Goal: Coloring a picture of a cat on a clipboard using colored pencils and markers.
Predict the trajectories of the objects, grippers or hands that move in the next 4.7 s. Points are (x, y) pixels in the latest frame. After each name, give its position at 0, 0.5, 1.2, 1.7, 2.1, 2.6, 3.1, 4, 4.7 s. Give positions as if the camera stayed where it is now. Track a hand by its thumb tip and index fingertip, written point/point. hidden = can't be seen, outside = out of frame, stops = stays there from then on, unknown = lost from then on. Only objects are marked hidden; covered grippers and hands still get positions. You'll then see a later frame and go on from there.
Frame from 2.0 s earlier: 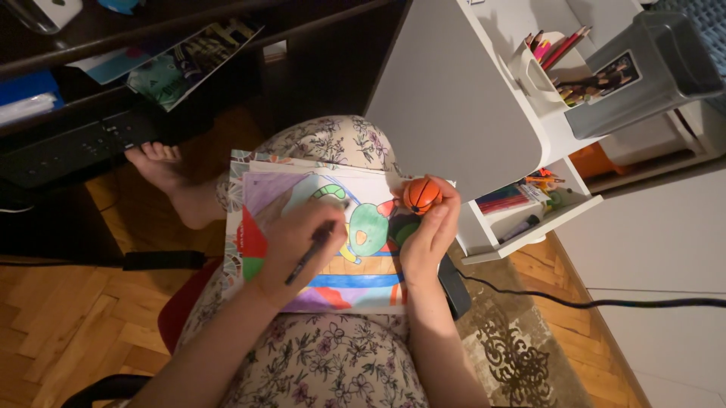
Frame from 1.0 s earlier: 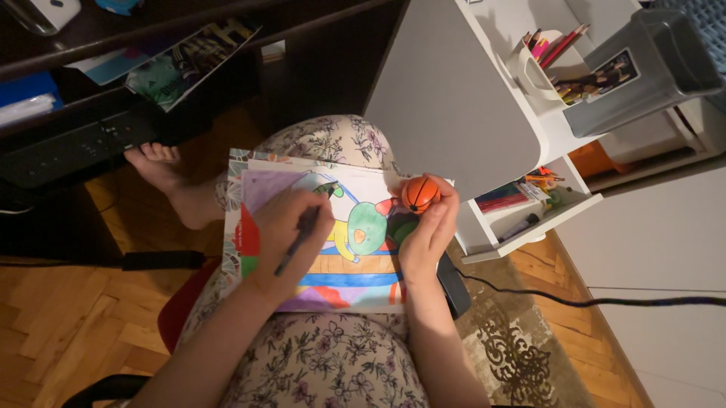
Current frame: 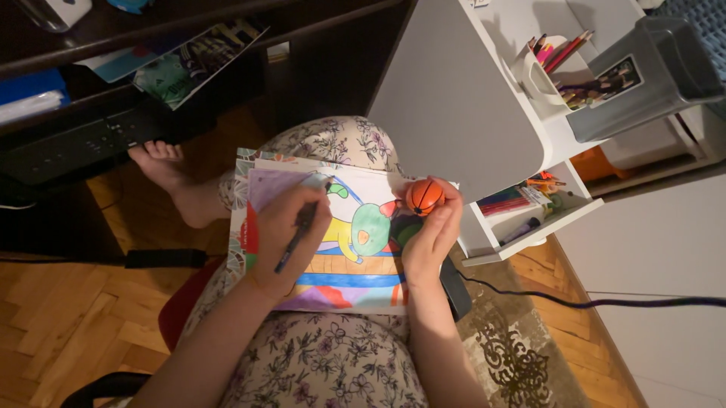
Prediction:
dark blue colored pencil: (302, 229) (298, 234) (300, 230) (303, 231) (299, 231) (311, 236) (321, 244) stops
left hand: (328, 205)/(323, 202) (322, 209)/(314, 197) (323, 205)/(317, 198) (325, 208)/(321, 198) (322, 206)/(315, 203) (334, 217)/(333, 207) (346, 230)/(345, 224) (343, 226)/(341, 217) (347, 232)/(345, 223)

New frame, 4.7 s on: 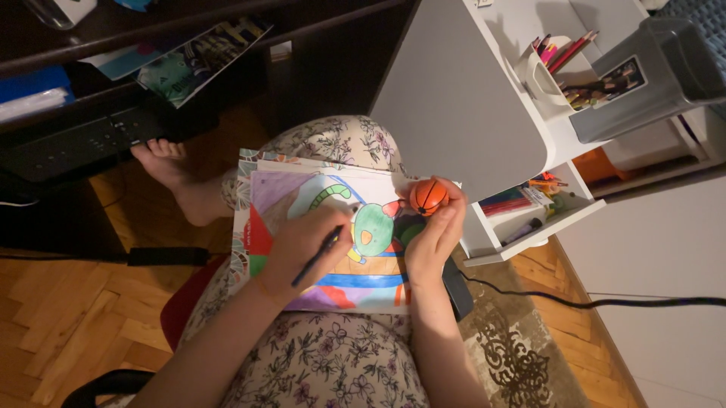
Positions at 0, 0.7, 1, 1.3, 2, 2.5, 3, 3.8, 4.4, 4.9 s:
dark blue colored pencil: (324, 246) (328, 248) (326, 246) (320, 242) (309, 235) (301, 228) (301, 229) (303, 227) (311, 234) (311, 232)
left hand: (349, 231)/(348, 223) (353, 238)/(350, 229) (351, 234)/(350, 222) (345, 229)/(342, 219) (334, 211)/(328, 211) (324, 204)/(318, 195) (322, 202)/(316, 194) (325, 203)/(319, 194) (336, 213)/(332, 203) (334, 213)/(334, 204)

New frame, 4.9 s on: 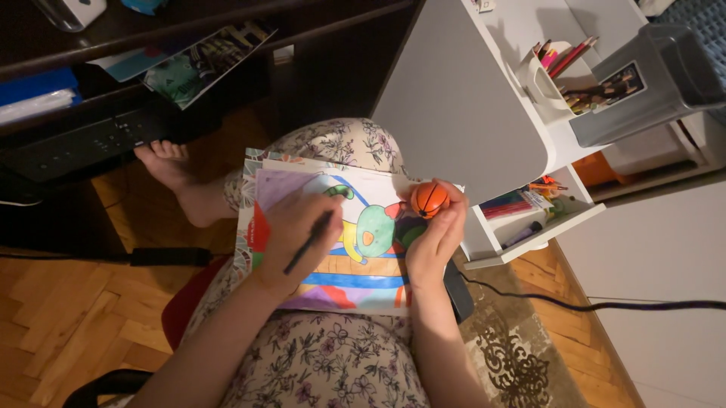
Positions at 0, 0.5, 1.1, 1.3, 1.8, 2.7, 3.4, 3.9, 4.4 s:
dark blue colored pencil: (315, 233) (319, 237) (315, 234) (318, 236) (313, 234) (268, 190) (276, 188) (282, 268) (306, 246)
small orange basketball-shaped sharpener: (429, 201) (429, 200) (429, 200) (429, 200) (429, 199) (466, 235) (461, 164) (385, 111) (385, 175)
clipboard with cat picture: (346, 235) (346, 234) (346, 235) (346, 234) (346, 233) (350, 244) (375, 207) (383, 207) (383, 207)
left hand: (338, 215)/(339, 206) (342, 219)/(342, 210) (340, 216)/(338, 206) (342, 220)/(342, 212) (338, 213)/(334, 204) (304, 184)/(295, 160) (299, 166)/(290, 152) (305, 223)/(310, 195) (335, 230)/(339, 207)
right hand: (452, 207)/(437, 183) (452, 207)/(436, 183) (451, 207)/(435, 183) (452, 208)/(435, 183) (451, 207)/(434, 182) (488, 223)/(461, 224) (477, 150)/(464, 157) (389, 96)/(386, 101) (384, 185)/(382, 154)

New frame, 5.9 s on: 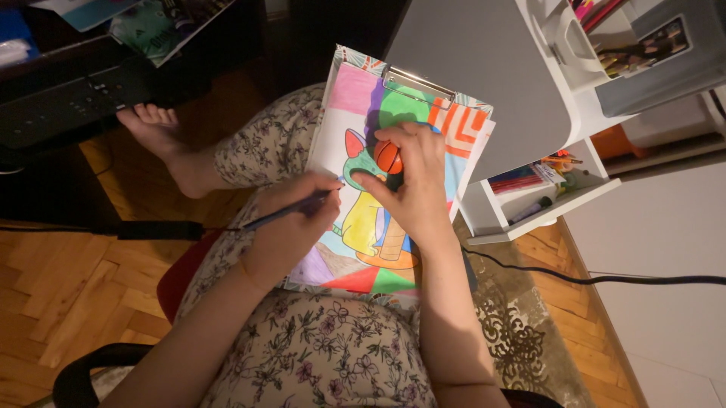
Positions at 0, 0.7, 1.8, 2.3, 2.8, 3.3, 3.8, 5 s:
left hand: (336, 197)/(336, 189) (338, 215)/(339, 207) (328, 201)/(325, 190) (327, 196)/(328, 186) (330, 205)/(329, 198) (333, 218)/(331, 213) (332, 212)/(331, 207) (330, 196)/(329, 185)

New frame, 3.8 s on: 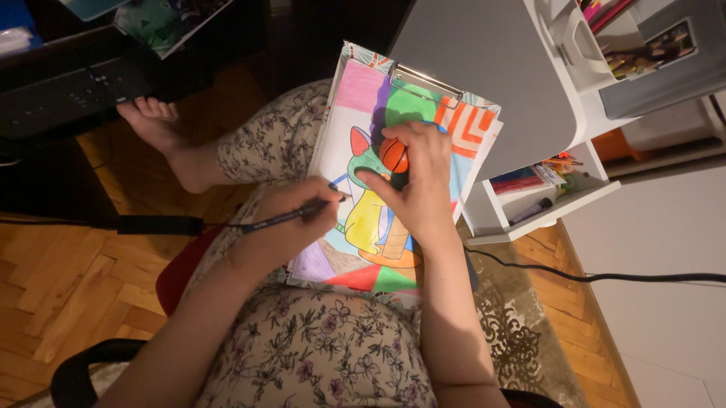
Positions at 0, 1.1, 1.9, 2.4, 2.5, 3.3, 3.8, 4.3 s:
dark blue colored pencil: (294, 214) (295, 210) (283, 200) (295, 244) (302, 252) (305, 260) (300, 249) (293, 240)
small orange basketball-shaped sharpener: (396, 155) (395, 155) (418, 164) (489, 207) (488, 201) (477, 205) stops
left hand: (336, 210)/(335, 205) (334, 194)/(334, 182) (312, 186)/(323, 177) (323, 225)/(324, 204) (330, 234)/(329, 216) (333, 243)/(327, 229) (329, 228)/(324, 222) (322, 216)/(314, 211)
right hand: (358, 174)/(389, 133) (358, 173)/(389, 133) (384, 176)/(418, 144) (460, 186)/(479, 172) (452, 186)/(485, 169) (442, 196)/(458, 202) stops

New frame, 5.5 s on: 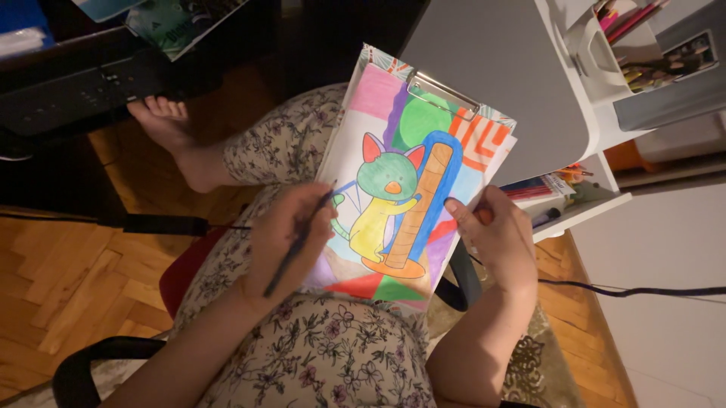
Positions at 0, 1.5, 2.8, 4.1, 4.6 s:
dark blue colored pencil: (299, 241) (297, 225) (301, 222) (301, 234) (305, 245)
left hand: (330, 214)/(327, 196) (336, 209)/(339, 202) (338, 206)/(339, 196) (339, 221)/(342, 210) (336, 223)/(340, 207)

